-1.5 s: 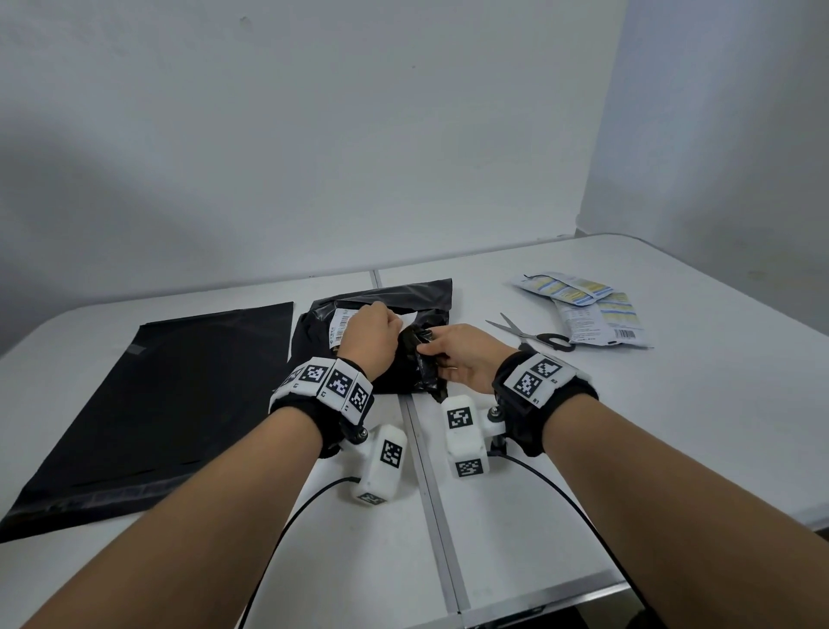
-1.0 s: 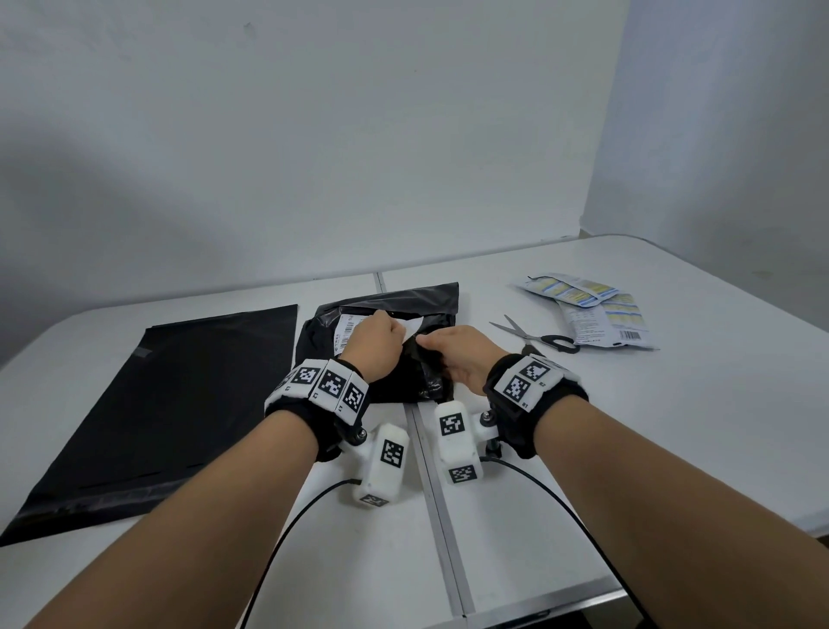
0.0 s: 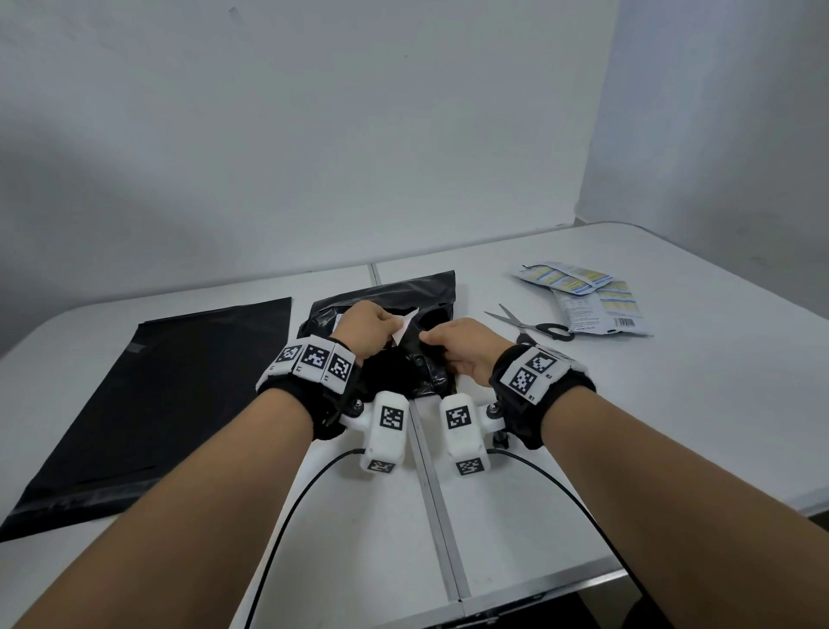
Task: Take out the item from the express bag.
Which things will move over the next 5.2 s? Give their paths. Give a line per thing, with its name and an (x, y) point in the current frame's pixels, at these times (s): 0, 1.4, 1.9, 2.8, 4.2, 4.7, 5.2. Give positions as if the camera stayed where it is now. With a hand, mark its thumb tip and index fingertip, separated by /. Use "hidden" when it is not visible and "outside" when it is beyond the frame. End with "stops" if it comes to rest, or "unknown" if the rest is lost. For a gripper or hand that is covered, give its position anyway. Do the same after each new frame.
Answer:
torn black express bag: (399, 340) (407, 344) (406, 347) (414, 341) (421, 346) (420, 345) (424, 332)
white shipping label: (402, 324) (410, 334) (407, 335) (408, 343) (410, 339) (405, 332) (403, 312)
left hand: (400, 318)/(395, 334) (420, 313)/(418, 320) (409, 326)/(406, 329) (420, 313)/(417, 323) (416, 293)/(419, 322) (410, 314)/(414, 323) (401, 286)/(409, 315)
right hand: (421, 336)/(418, 335) (419, 333)/(426, 338) (419, 326)/(424, 328) (427, 309)/(423, 324) (421, 323)/(421, 326) (429, 321)/(444, 332) (437, 317)/(453, 327)

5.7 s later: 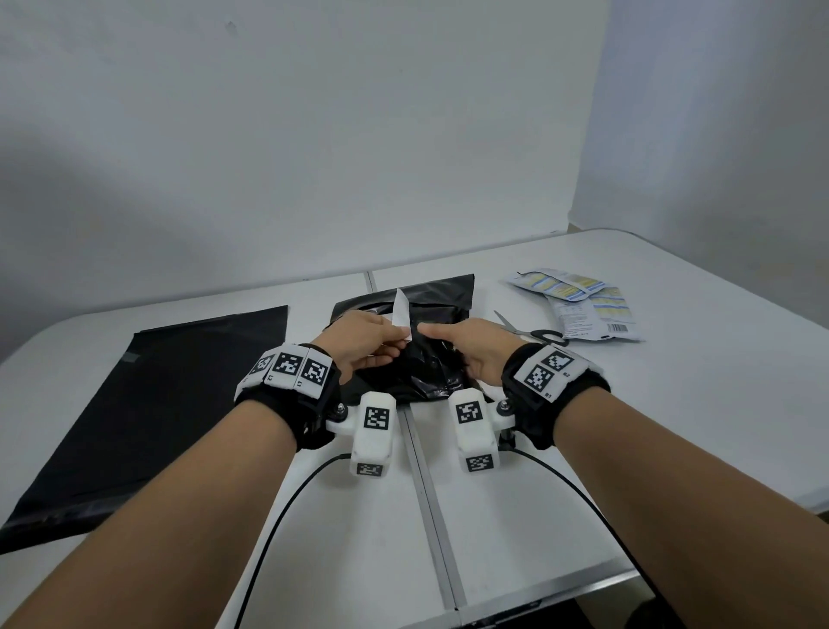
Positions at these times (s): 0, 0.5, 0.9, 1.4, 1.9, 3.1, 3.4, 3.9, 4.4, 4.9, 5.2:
torn black express bag: (417, 342) (420, 341) (423, 341) (427, 337) (419, 336) (408, 338) (406, 341) (401, 340) (382, 335) (380, 330) (375, 330)
white shipping label: (400, 313) (391, 330) (396, 332) (392, 336) (385, 328) (348, 322) (341, 331) (330, 333) (316, 319) (332, 327) (327, 345)
left hand: (409, 330)/(407, 338) (386, 332)/(384, 334) (402, 269)/(399, 316) (414, 302)/(399, 317) (389, 302)/(385, 314) (330, 308)/(329, 314) (314, 316)/(311, 320) (299, 320)/(298, 330) (280, 301)/(282, 321) (301, 312)/(306, 321) (293, 327)/(297, 341)
right hand: (418, 328)/(418, 341) (431, 345)/(443, 348) (431, 349)/(442, 344) (427, 300)/(437, 327) (435, 310)/(437, 327) (438, 323)/(450, 330) (440, 327)/(446, 340) (437, 330)/(447, 342) (429, 293)/(440, 310) (363, 360)/(373, 342) (354, 380)/(367, 356)

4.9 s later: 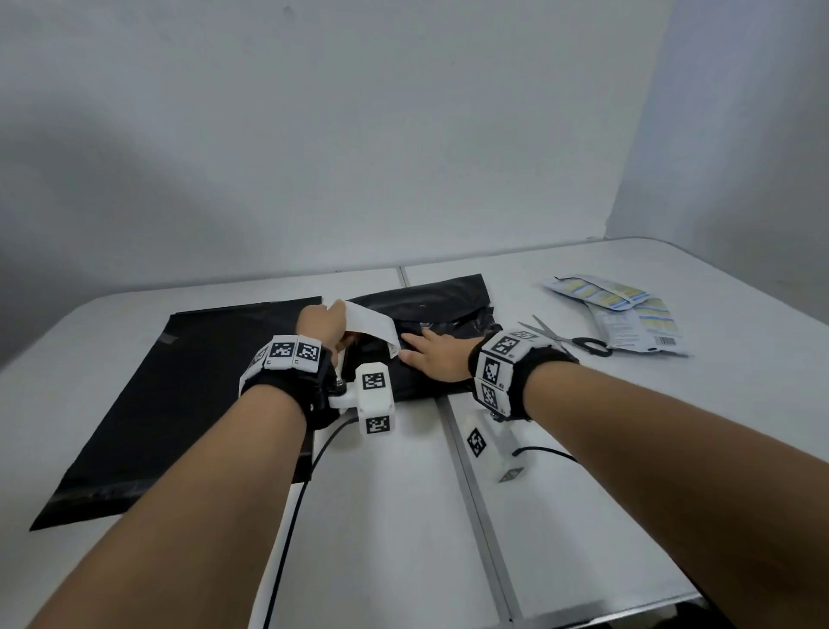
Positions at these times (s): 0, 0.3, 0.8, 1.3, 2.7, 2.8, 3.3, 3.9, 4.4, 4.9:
torn black express bag: (422, 328) (413, 328) (407, 332) (408, 334) (512, 342) (512, 342) (512, 342) (512, 342) (512, 342) (395, 304)
white shipping label: (370, 322) (364, 339) (350, 337) (280, 332) (552, 315) (590, 316) (645, 391) (643, 406) hidden hidden
new flat black mailer bag: (184, 398) (184, 398) (184, 398) (184, 398) (184, 398) (184, 398) (184, 398) (184, 398) (184, 398) (221, 388)
left hand: (340, 304)/(346, 314) (330, 319)/(335, 334) (310, 322)/(316, 340) (236, 317)/(247, 335) (572, 334)/(561, 310) (584, 347)/(589, 318) (609, 369)/(618, 369) (599, 393)/(622, 393) (423, 315)/(434, 314) (316, 364)/(283, 345)
right hand: (402, 357)/(409, 339) (390, 376)/(401, 353) (390, 375)/(406, 341) (391, 375)/(409, 341) (576, 296)/(581, 293) (612, 306)/(618, 303) (674, 377)/(682, 367) (687, 352)/(679, 340) (515, 342)/(505, 327) (436, 305)/(441, 306)

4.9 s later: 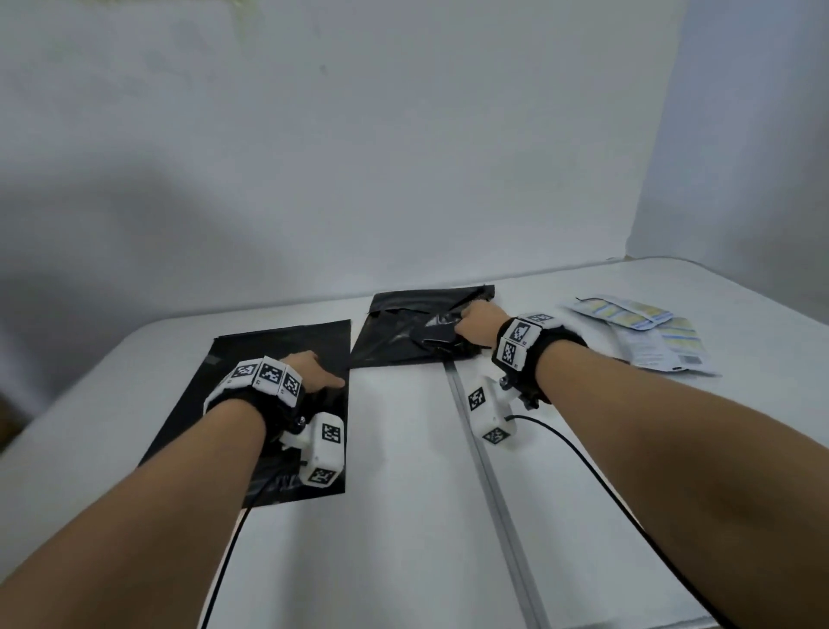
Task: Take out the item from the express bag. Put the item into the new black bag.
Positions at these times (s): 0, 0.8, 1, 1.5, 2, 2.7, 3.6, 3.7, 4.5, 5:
torn black express bag: (420, 326) (443, 291) stops
new flat black mailer bag: (266, 402) (324, 360) (386, 337) (442, 369) (463, 355) stops
white, yellow and blue packets: (645, 331) (645, 331) (645, 331) (645, 331) (645, 331) (617, 317) (645, 336) (649, 345) (652, 304) (661, 297)
left hand: (345, 382)/(315, 365) (315, 302)/(306, 309) (385, 272)/(379, 276) (391, 378)/(391, 359) (400, 369)/(401, 349) (506, 298)/(518, 296) (587, 317)/(592, 313) (608, 333)/(616, 329) (639, 331)/(608, 298) (652, 325)/(638, 281)
right hand: (458, 325)/(462, 326) (399, 309)/(400, 306) (387, 320)/(408, 300) (511, 355)/(518, 339) (544, 337)/(539, 324) (631, 304)/(661, 291) (691, 312)/(700, 313) (684, 324)/(692, 323) (657, 299)/(668, 295) (660, 325)/(652, 294)

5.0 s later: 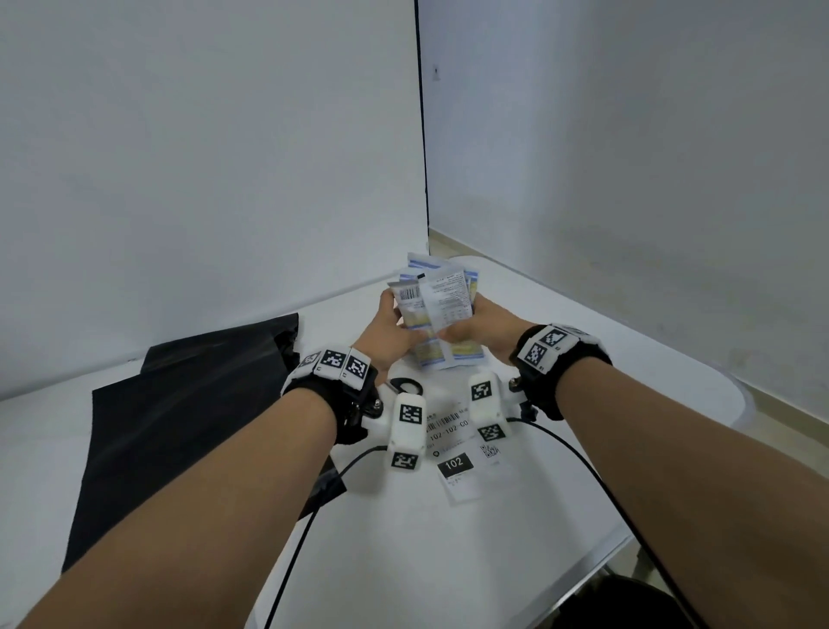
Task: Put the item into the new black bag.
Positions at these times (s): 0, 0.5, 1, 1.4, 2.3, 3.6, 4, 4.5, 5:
new flat black mailer bag: (175, 431) (175, 431) (175, 431) (126, 497) (175, 447) (183, 440) (169, 446) (140, 458) (194, 442)
white, yellow and blue packets: (437, 309) (424, 281) (291, 363) (253, 396) (238, 473) (248, 445) (246, 443) (194, 473) (225, 466)
left hand: (428, 341)/(413, 296) (367, 299)/(362, 281) (195, 502)/(198, 488) (178, 546)/(177, 518) (158, 416)/(167, 420) (167, 473)/(162, 488) (165, 506)/(145, 524) (147, 525)/(143, 537) (147, 529)/(150, 523)
right hand: (436, 339)/(430, 306) (417, 284)/(413, 274) (286, 362)/(293, 362) (247, 396)/(253, 393) (233, 486)/(220, 461) (262, 427)/(271, 432) (265, 426)/(259, 430) (249, 441)/(240, 456) (313, 391)/(352, 372)

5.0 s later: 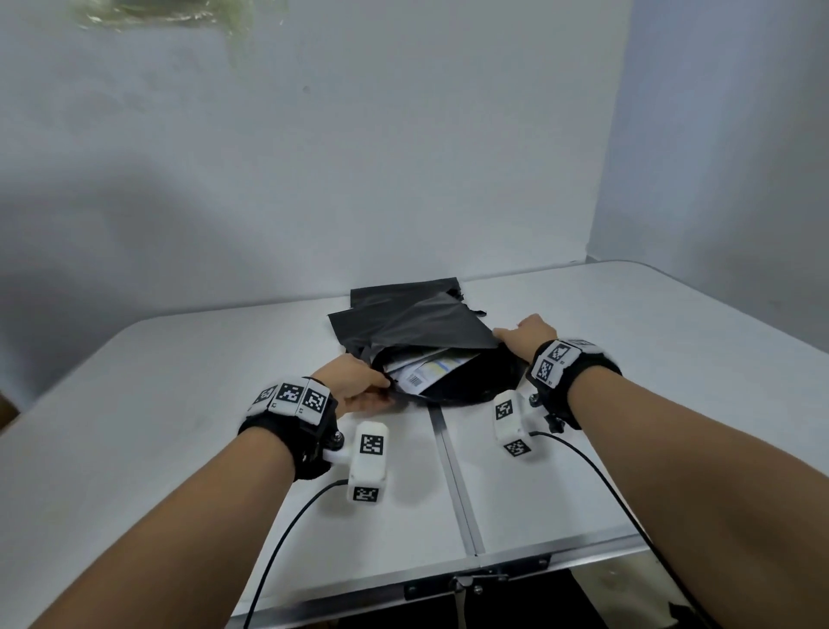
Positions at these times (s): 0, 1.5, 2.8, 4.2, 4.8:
torn black express bag: (402, 288) (402, 288) (481, 240) (488, 278) (502, 274)
new flat black mailer bag: (427, 337) (384, 260) (351, 262) (379, 242) (399, 281)
left hand: (387, 387)/(390, 384) (326, 236)/(320, 202) (324, 195)/(322, 201) (371, 172)/(366, 182) (379, 260)/(388, 253)
right hand: (493, 334)/(521, 329) (454, 171)/(445, 165) (479, 255)/(508, 257) (523, 234)/(520, 219) (539, 303)/(545, 259)

